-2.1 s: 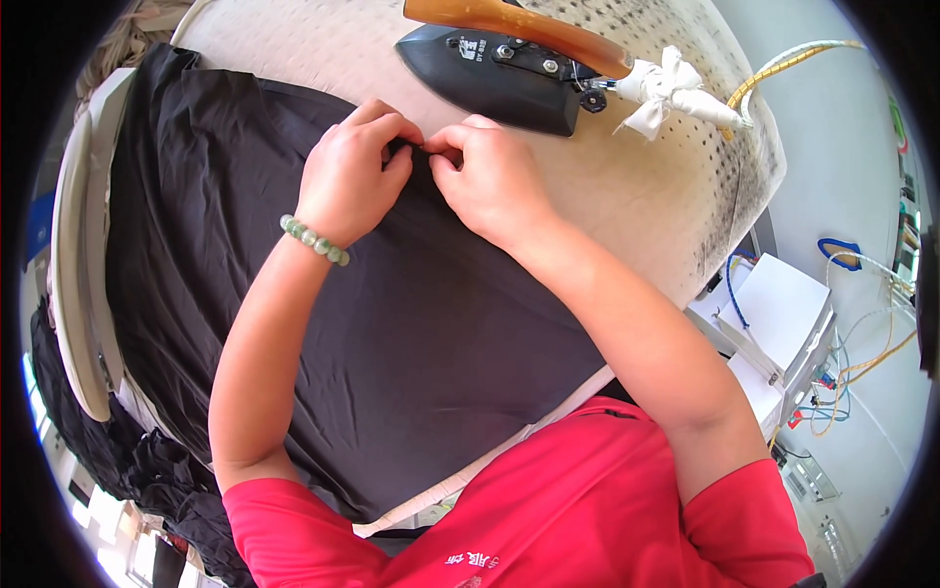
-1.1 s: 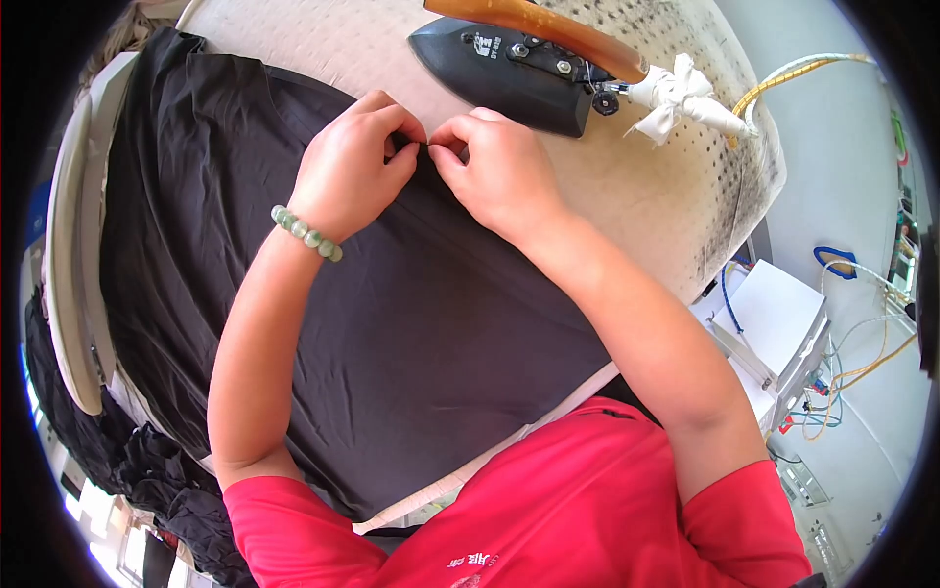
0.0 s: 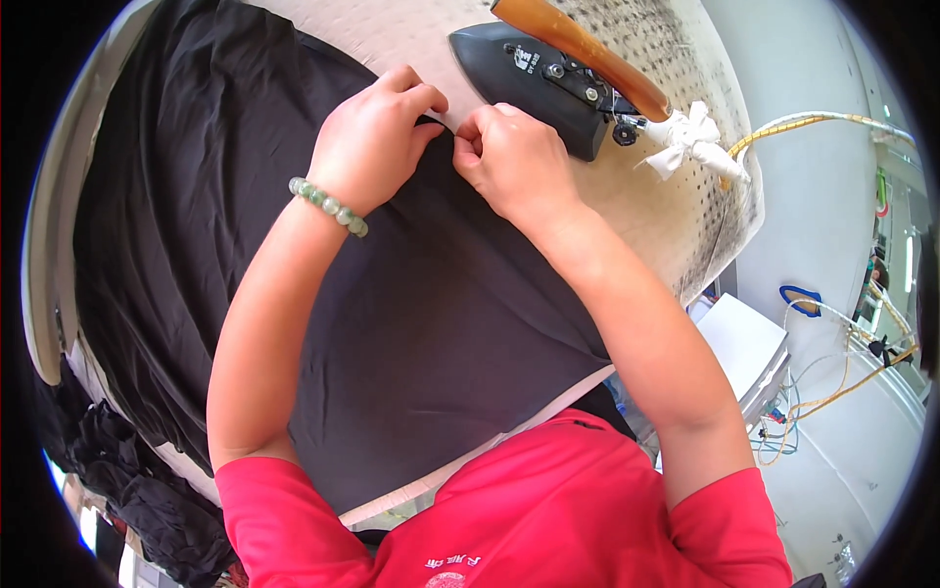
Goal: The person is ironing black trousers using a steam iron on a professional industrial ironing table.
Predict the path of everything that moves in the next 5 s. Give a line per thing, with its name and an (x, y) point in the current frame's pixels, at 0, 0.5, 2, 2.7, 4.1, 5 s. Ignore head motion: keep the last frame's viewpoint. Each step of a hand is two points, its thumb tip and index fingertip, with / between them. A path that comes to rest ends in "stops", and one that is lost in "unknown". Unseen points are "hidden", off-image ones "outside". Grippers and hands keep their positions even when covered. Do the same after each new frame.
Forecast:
black trousers: (345, 287) (347, 284) (353, 285) (354, 275) (302, 262) (320, 316)
steam iron with wooden handle: (546, 79) (546, 79) (546, 79) (532, 188) (617, 149) (617, 149)
left hand: (428, 125)/(434, 108) (441, 137)/(442, 123) (450, 127)/(419, 109) (436, 120)/(396, 88) (489, 165)/(489, 92) (289, 510)/(289, 498)
right hand: (465, 141)/(473, 140) (466, 143)/(475, 141) (541, 206)/(556, 187) (548, 211)/(570, 155) (591, 342)/(605, 335) (607, 290)/(616, 301)

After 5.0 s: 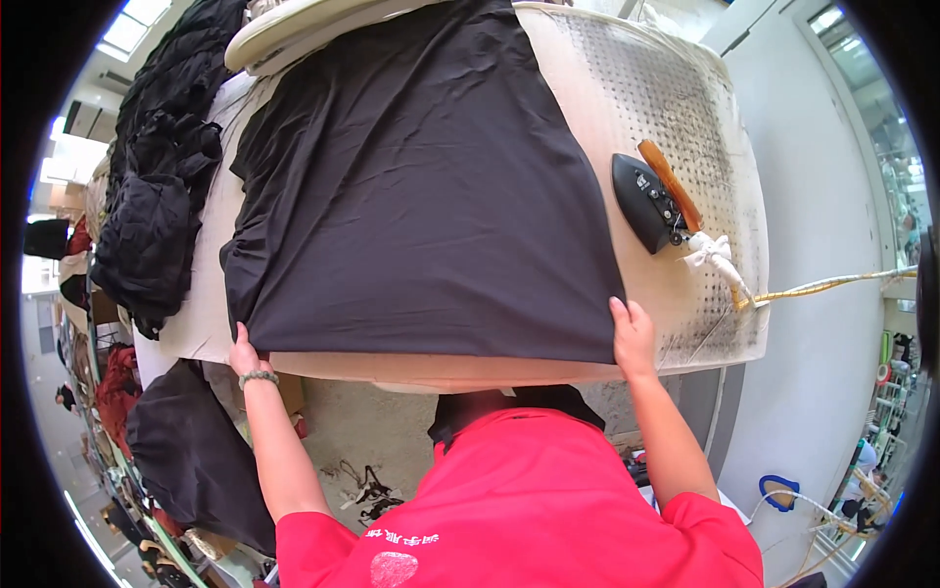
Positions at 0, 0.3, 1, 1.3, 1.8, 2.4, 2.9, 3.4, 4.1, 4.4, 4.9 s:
black trousers: (419, 213) (424, 211) (430, 229) (446, 227) (427, 234) (408, 213) (367, 275) (397, 273) (392, 260) (414, 219) (416, 246)
steam iron with wooden handle: (652, 200) (652, 200) (652, 200) (649, 197) (563, 153) (293, 281) (373, 264) (515, 311) (501, 174) (266, 291) (544, 133)
left hand: (239, 320)/(246, 320) (273, 317)/(274, 316) (251, 337)/(255, 337) (245, 340)/(248, 339) (222, 333)/(243, 323) (213, 343)/(232, 327) (204, 344)/(223, 325) (199, 341)/(222, 323) (183, 346)/(208, 326) (187, 343)/(210, 321) (190, 348)/(210, 330)
right hand: (613, 299)/(616, 322) (628, 326)/(633, 347) (618, 346)/(628, 360) (668, 219)/(695, 192) (569, 118)/(594, 142) (289, 259)/(304, 254) (363, 257)/(377, 259) (496, 307)/(518, 311) (476, 135)/(501, 171) (234, 278)/(273, 271) (522, 98)/(551, 121)

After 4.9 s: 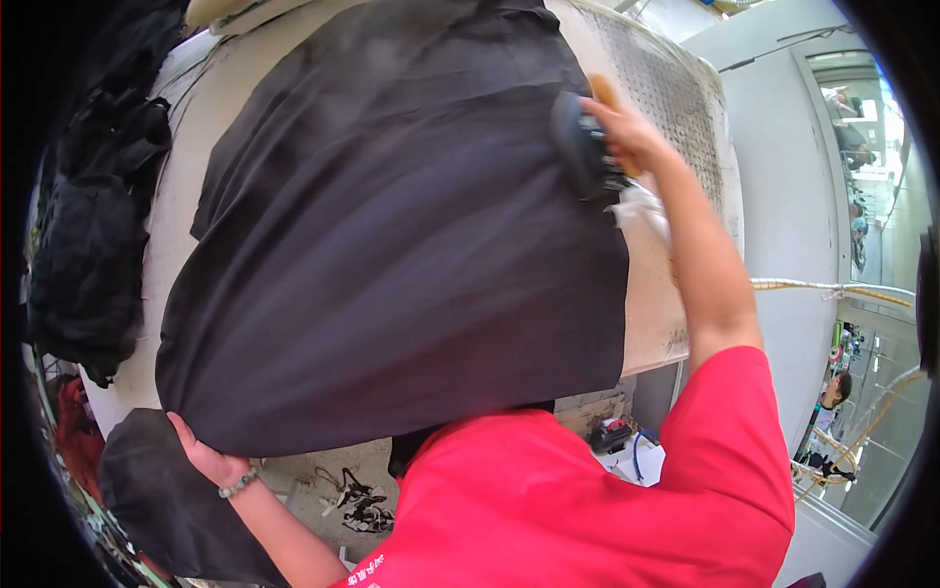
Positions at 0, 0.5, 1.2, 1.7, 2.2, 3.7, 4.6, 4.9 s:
black trousers: (404, 243) (408, 234) (445, 234) (439, 270) (444, 235) (446, 238) (432, 252) (419, 261)
steam iron with wooden handle: (587, 143) (674, 207) stops
left hand: (171, 414)/(186, 383) (190, 385)/(199, 371) (225, 420)/(220, 398) (265, 423)/(248, 415) (229, 362)/(222, 359) (228, 381)/(220, 370) (161, 365)/(146, 381) (168, 264)/(166, 287)
right hand: (577, 105)/(603, 134) (680, 213)/(695, 208) (687, 353)/(685, 363) (592, 437)/(599, 439) (615, 186)/(607, 178) (589, 102)/(588, 119) (613, 24)/(618, 22) (597, 2)/(623, 1)

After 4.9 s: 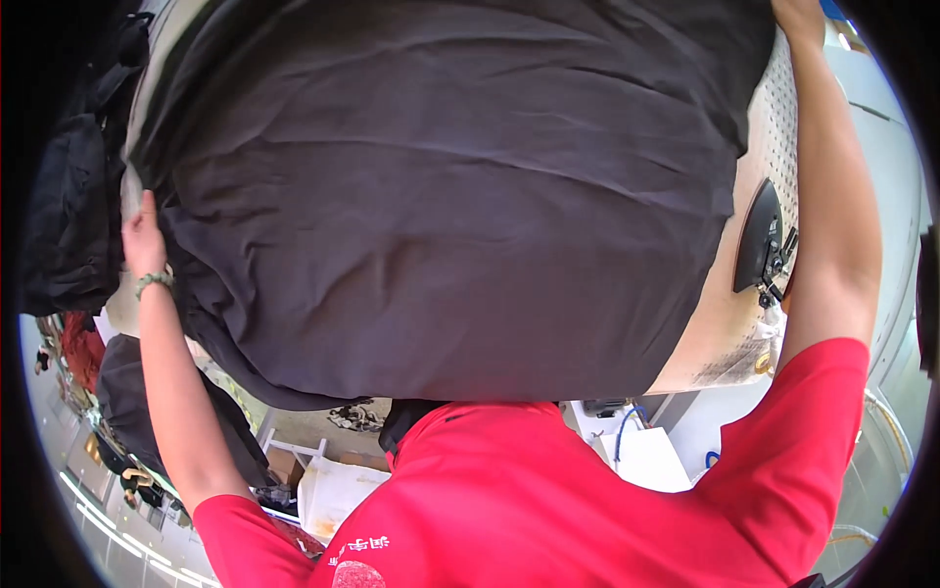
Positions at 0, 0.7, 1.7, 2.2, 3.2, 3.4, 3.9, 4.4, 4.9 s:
black trousers: (448, 198) (451, 183) (472, 214) (540, 213) (556, 232) (555, 182) (555, 182) (481, 211) (487, 232)
steam iron with wooden handle: (764, 240) (764, 240) (764, 240) (764, 240) (764, 240) (764, 240) (760, 230) (624, 174) (712, 188)
left hand: (147, 193)/(150, 212) (174, 221)/(180, 212) (218, 319)/(200, 302) (649, 136)/(684, 128) (706, 155)/(741, 138) (679, 220)/(702, 159) (664, 339)/(690, 322) (663, 356)/(670, 343) (653, 375)/(651, 371)

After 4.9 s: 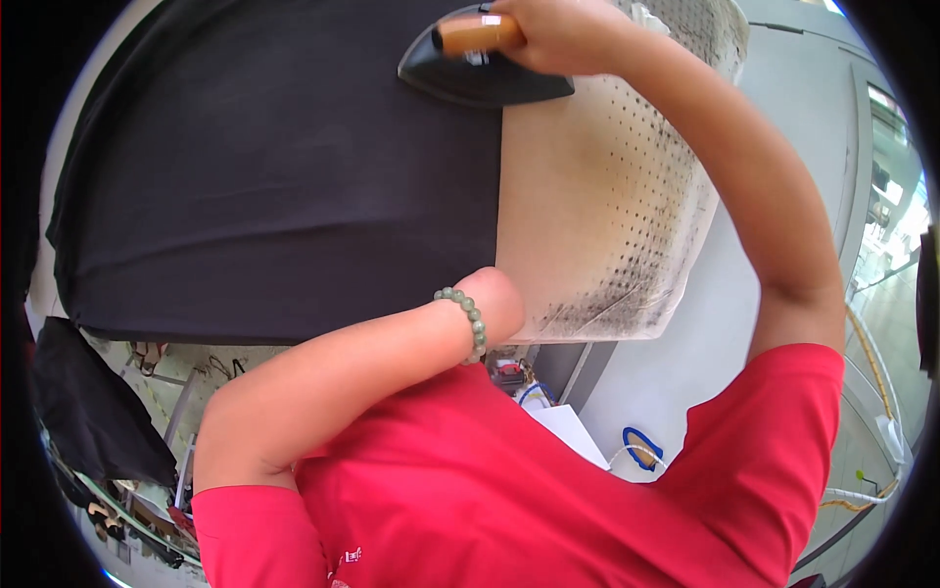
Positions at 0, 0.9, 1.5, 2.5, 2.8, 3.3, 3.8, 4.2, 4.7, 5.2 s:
black trousers: (286, 176) (301, 172) (301, 172) (301, 172) (282, 166) (255, 197) (228, 193) (215, 152) (186, 180) (247, 156)
steam iron with wooden handle: (482, 62) (506, 132) (504, 295) (502, 231) (486, 245) (100, 289) (338, 171) (95, 219) (275, 73) (60, 284)
left hand: (482, 321)/(483, 318) (491, 342)/(509, 283) (518, 132)/(529, 100) (99, 198)/(71, 188) (76, 283)/(81, 276) (39, 277)/(51, 261) unknown
right hand: (517, 46)/(511, 38) (496, 128)/(538, 122) (506, 325)/(535, 280) (509, 232)/(553, 213) (543, 213)/(542, 254) (76, 327)/(105, 294) (417, 102)/(433, 159) (83, 251)/(113, 240) outside/(390, 61) unknown

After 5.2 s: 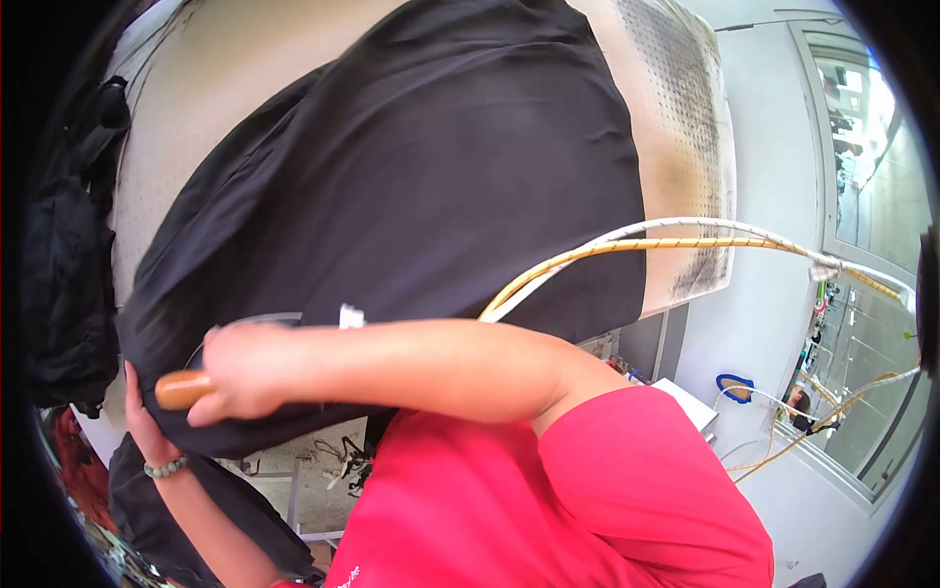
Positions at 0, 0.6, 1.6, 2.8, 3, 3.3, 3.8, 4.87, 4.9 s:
black trousers: (411, 220) (417, 240) (440, 276) (473, 260) (474, 266) (463, 255) (421, 233) (422, 222) (425, 221)
steam iron with wooden handle: (242, 367) (668, 198) (687, 192) stops
left hand: (128, 369)/(151, 347) (118, 384)/(137, 361) (193, 411)/(188, 393) (253, 330)/(253, 333) (198, 319)/(201, 313) (176, 323)/(172, 333) (159, 221)/(152, 235) (560, 115)/(569, 88) (566, 107)/(574, 81)
right hand: (206, 421)/(236, 367) (670, 189)/(680, 201) (651, 354)/(653, 363) (650, 110)/(642, 116) (649, 119)/(637, 125) (647, 95)/(639, 104) (614, 41)/(620, 54) (617, 257)/(622, 270) (615, 258)/(622, 271)

